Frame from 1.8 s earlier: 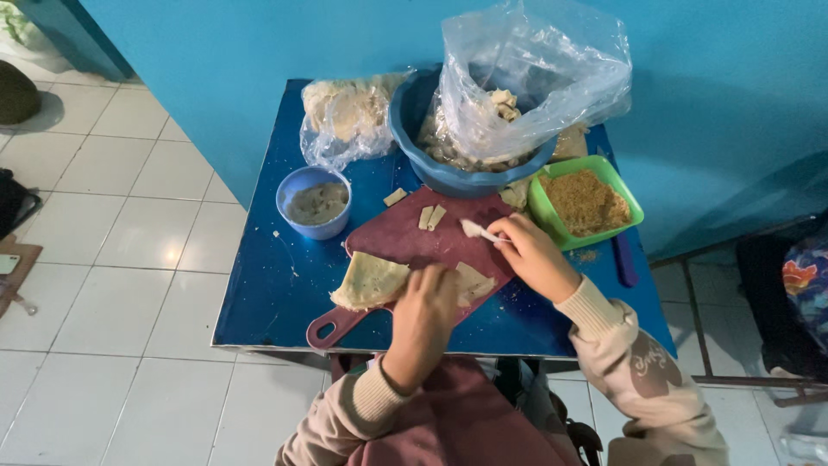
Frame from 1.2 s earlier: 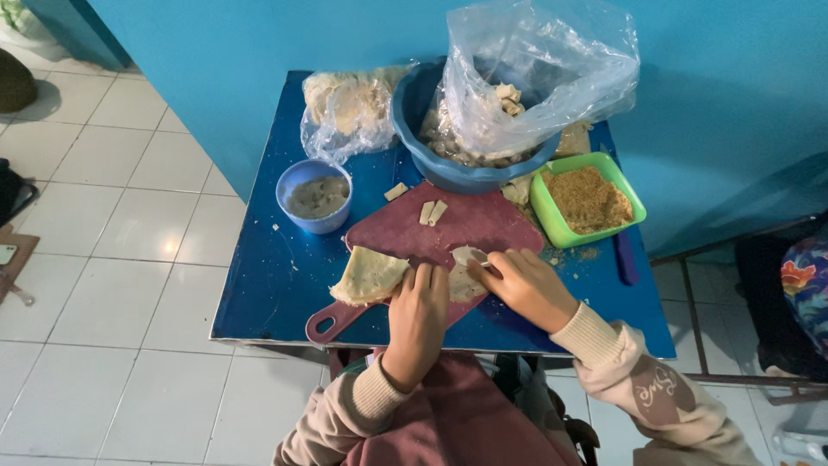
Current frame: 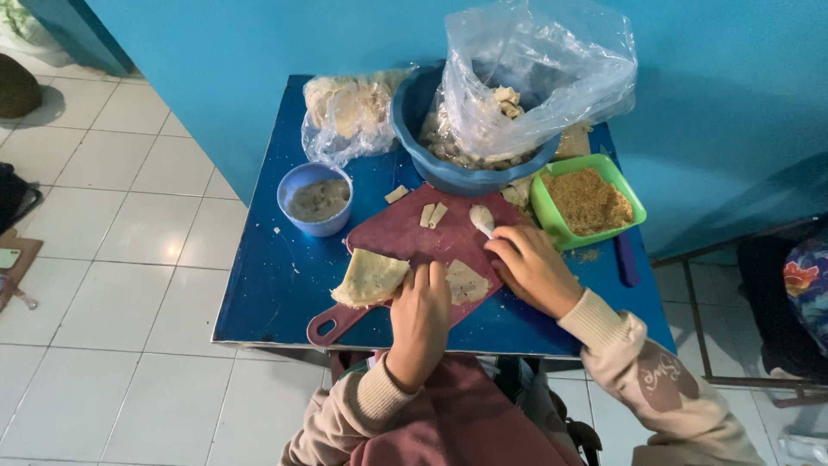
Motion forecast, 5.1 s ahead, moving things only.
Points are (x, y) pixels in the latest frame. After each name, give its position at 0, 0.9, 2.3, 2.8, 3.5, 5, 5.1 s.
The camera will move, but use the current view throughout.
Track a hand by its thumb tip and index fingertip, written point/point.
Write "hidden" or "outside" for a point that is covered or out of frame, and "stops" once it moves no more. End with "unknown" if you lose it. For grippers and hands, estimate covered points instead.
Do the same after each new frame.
left hand: (443, 284)/(437, 281) (447, 291)/(433, 278) (463, 298)/(438, 279) (455, 298)/(437, 264) (457, 300)/(436, 266) (458, 321)/(476, 297) (458, 320)/(476, 298)
right hand: (501, 265)/(491, 246) (566, 214)/(563, 206) (463, 295)/(460, 284) (481, 289)/(495, 280) (475, 290)/(478, 272) (478, 291)/(476, 278) (478, 291)/(476, 279)

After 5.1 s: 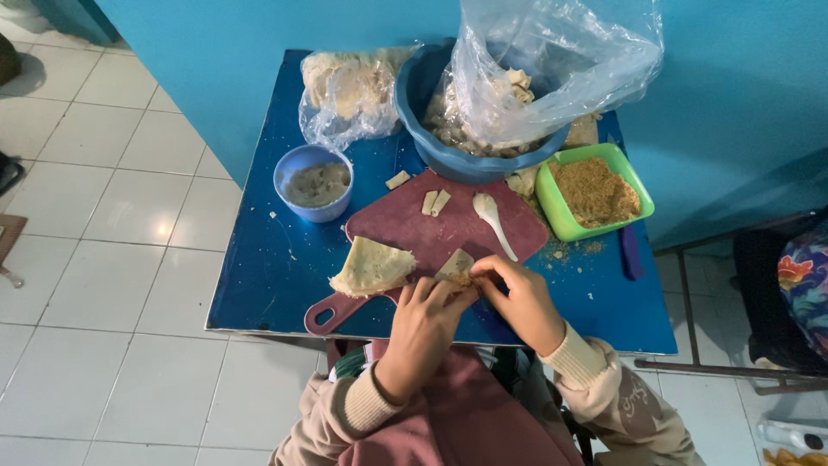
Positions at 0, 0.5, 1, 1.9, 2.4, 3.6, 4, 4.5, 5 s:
left hand: (458, 309)/(477, 288) (440, 281)/(428, 276) (445, 275)/(436, 274) (453, 285)/(452, 270) (441, 295)/(451, 282) (455, 277)/(458, 261) (452, 276)/(454, 260) (453, 267)/(455, 261) (448, 272)/(456, 241)
right hand: (479, 280)/(477, 268) (472, 289)/(469, 274) (469, 295)/(449, 278) (470, 289)/(465, 275) (475, 302)/(461, 277) (469, 283)/(469, 274) (474, 280)/(466, 265) (467, 278)/(464, 262) (468, 270)/(465, 256)

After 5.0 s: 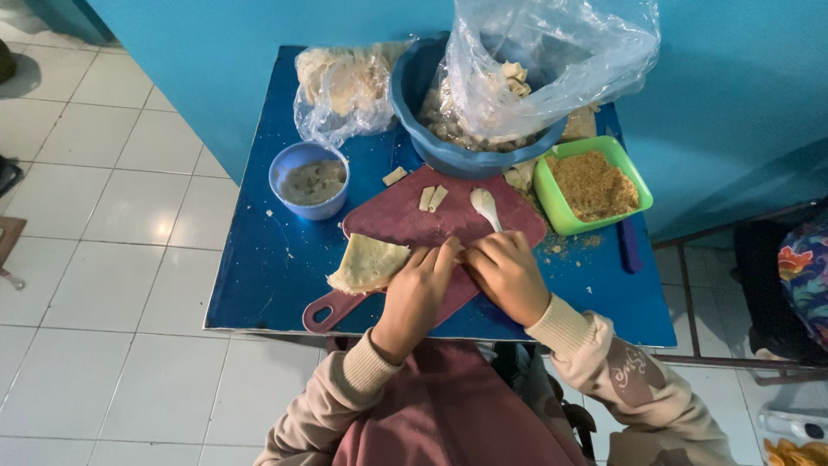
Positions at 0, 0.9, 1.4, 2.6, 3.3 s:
small pale pastry wrapper: (461, 255) (454, 251) (451, 249) (408, 217) (408, 217)
thin pale pastry wrapper: hidden (371, 264) (385, 255) (278, 214) (462, 260)
left hand: (446, 268)/(454, 237) (449, 263)/(453, 220) (399, 275)/(394, 251) (255, 208)/(258, 202) (454, 285)/(464, 268)
right hand: (466, 266)/(463, 252) (468, 258)/(462, 240) (462, 255)/(460, 247) (427, 268)/(395, 255) (502, 231)/(499, 215)

